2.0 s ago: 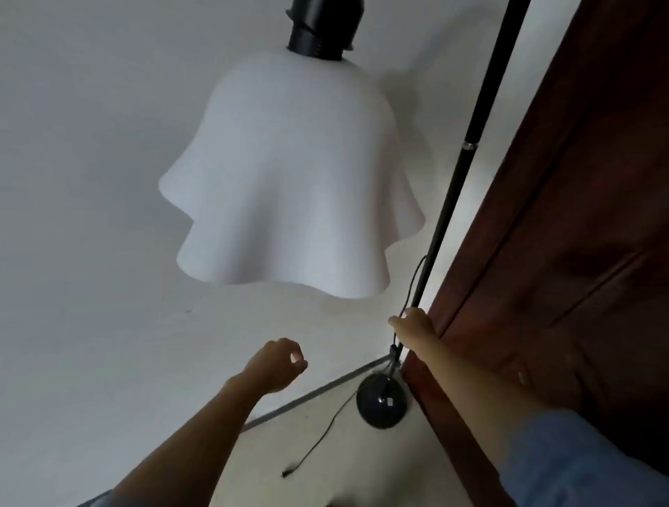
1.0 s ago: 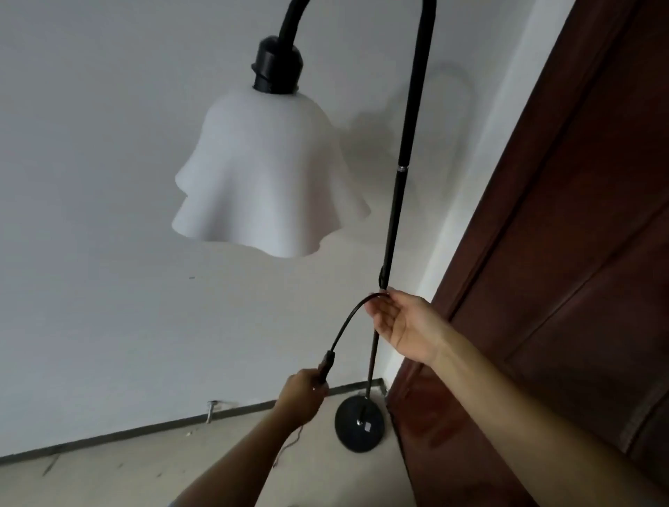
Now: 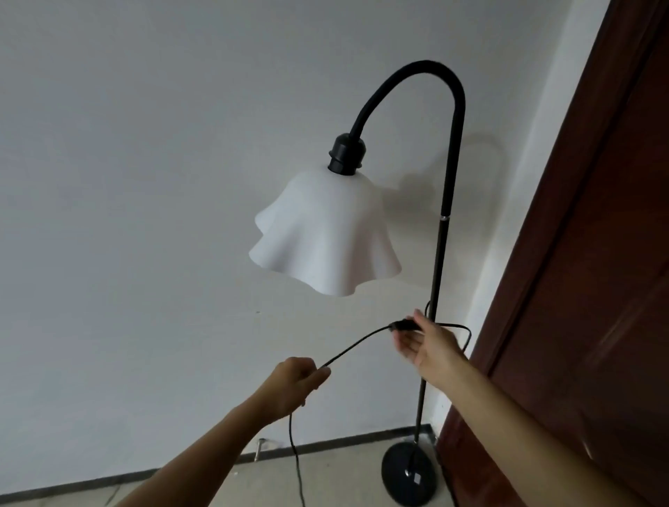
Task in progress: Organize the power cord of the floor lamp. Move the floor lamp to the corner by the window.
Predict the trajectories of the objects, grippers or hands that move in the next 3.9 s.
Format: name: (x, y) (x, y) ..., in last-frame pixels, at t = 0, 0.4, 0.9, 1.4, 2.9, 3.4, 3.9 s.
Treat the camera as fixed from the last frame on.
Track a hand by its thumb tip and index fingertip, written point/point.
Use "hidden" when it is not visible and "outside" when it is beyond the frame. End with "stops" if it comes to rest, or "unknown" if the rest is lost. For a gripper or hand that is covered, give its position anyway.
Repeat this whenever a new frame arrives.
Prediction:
black floor lamp with white shade: (444, 220) (444, 220) (444, 220) (444, 220) (115, 260) outside outside
black power cord with inline switch: (350, 347) (351, 362) (332, 367) (356, 409) outside outside outside
left hand: (327, 367)/(311, 392) (312, 367)/(305, 389) (278, 371)/(273, 419) (300, 393)/(274, 411) outside outside outside
right hand: (411, 312)/(404, 324) (414, 323)/(400, 339) (429, 321)/(414, 322) (440, 392)/(427, 415) (132, 308)/(169, 316) outside outside

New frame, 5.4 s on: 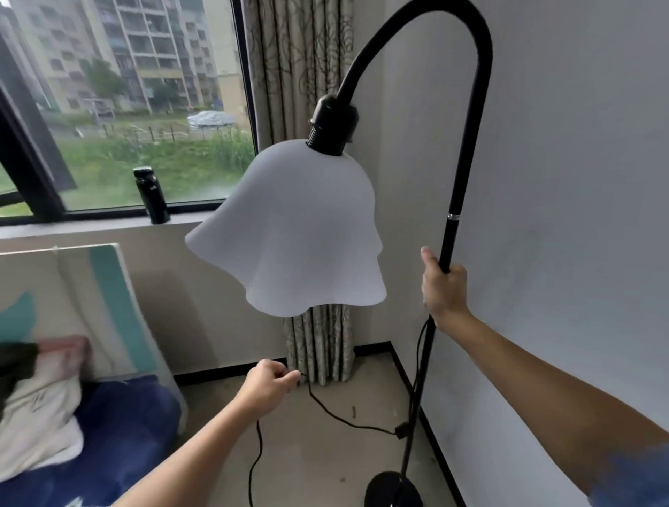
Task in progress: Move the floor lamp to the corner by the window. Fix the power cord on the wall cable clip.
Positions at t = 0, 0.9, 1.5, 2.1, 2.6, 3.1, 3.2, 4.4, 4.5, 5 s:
black floor lamp with white shade: (453, 218) (371, 195) (368, 196) (355, 328) stops
black power cord with inline switch: (332, 414) (323, 258) (340, 263) (354, 267) (400, 330) (394, 353) (391, 353) (401, 338) (402, 336) (417, 328)
left hand: (298, 372)/(285, 393) (306, 248)/(302, 255) unknown
right hand: (423, 248)/(443, 282) (357, 183)/(367, 191) (346, 184)/(353, 189) (423, 289)/(425, 295) (442, 375)/(443, 380) (417, 412)/(415, 414) (419, 416)/(417, 419) (422, 385)/(419, 385) (425, 382)/(422, 382) (440, 382)/(439, 390)

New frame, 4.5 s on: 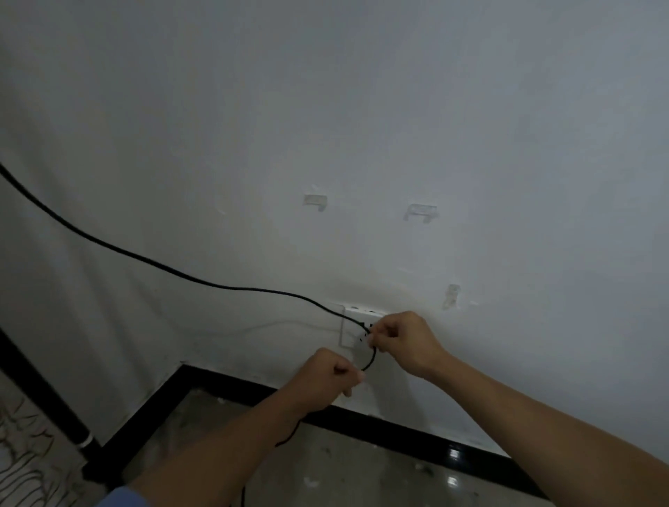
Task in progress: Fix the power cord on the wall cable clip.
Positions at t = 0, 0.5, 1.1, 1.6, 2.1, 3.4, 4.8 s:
black power cord with inline switch: (240, 289) (262, 247) (210, 259) (215, 255) (218, 254) (312, 191) (331, 212)
left hand: (365, 373)/(354, 392) (316, 273)/(320, 279) (309, 251)/(308, 253) (300, 207)/(297, 225) (289, 199)/(287, 208) (389, 249)/(375, 249) (373, 271)/(370, 271)
right hand: (372, 338)/(371, 344) (398, 309)/(404, 327) (359, 234)/(355, 237) (330, 180)/(328, 187) (331, 217)/(334, 227) (438, 237)/(435, 241) (465, 285)/(487, 300)

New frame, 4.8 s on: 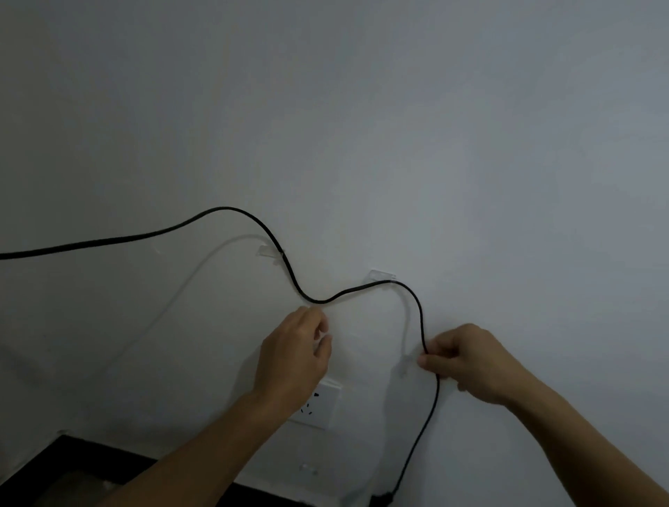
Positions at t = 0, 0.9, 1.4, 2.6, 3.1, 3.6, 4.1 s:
left hand: (326, 335)/(324, 336) (387, 454)/(398, 472) (394, 461)/(398, 479) (343, 431)/(331, 454) (343, 437)/(343, 456) (325, 435)/(325, 439) (314, 366)/(306, 371)
right hand: (419, 359)/(440, 378) (400, 354)/(408, 360) (400, 362)/(416, 371) (397, 287)/(397, 293) (387, 280)/(392, 291) (406, 291)/(404, 293) (399, 298)/(399, 299)

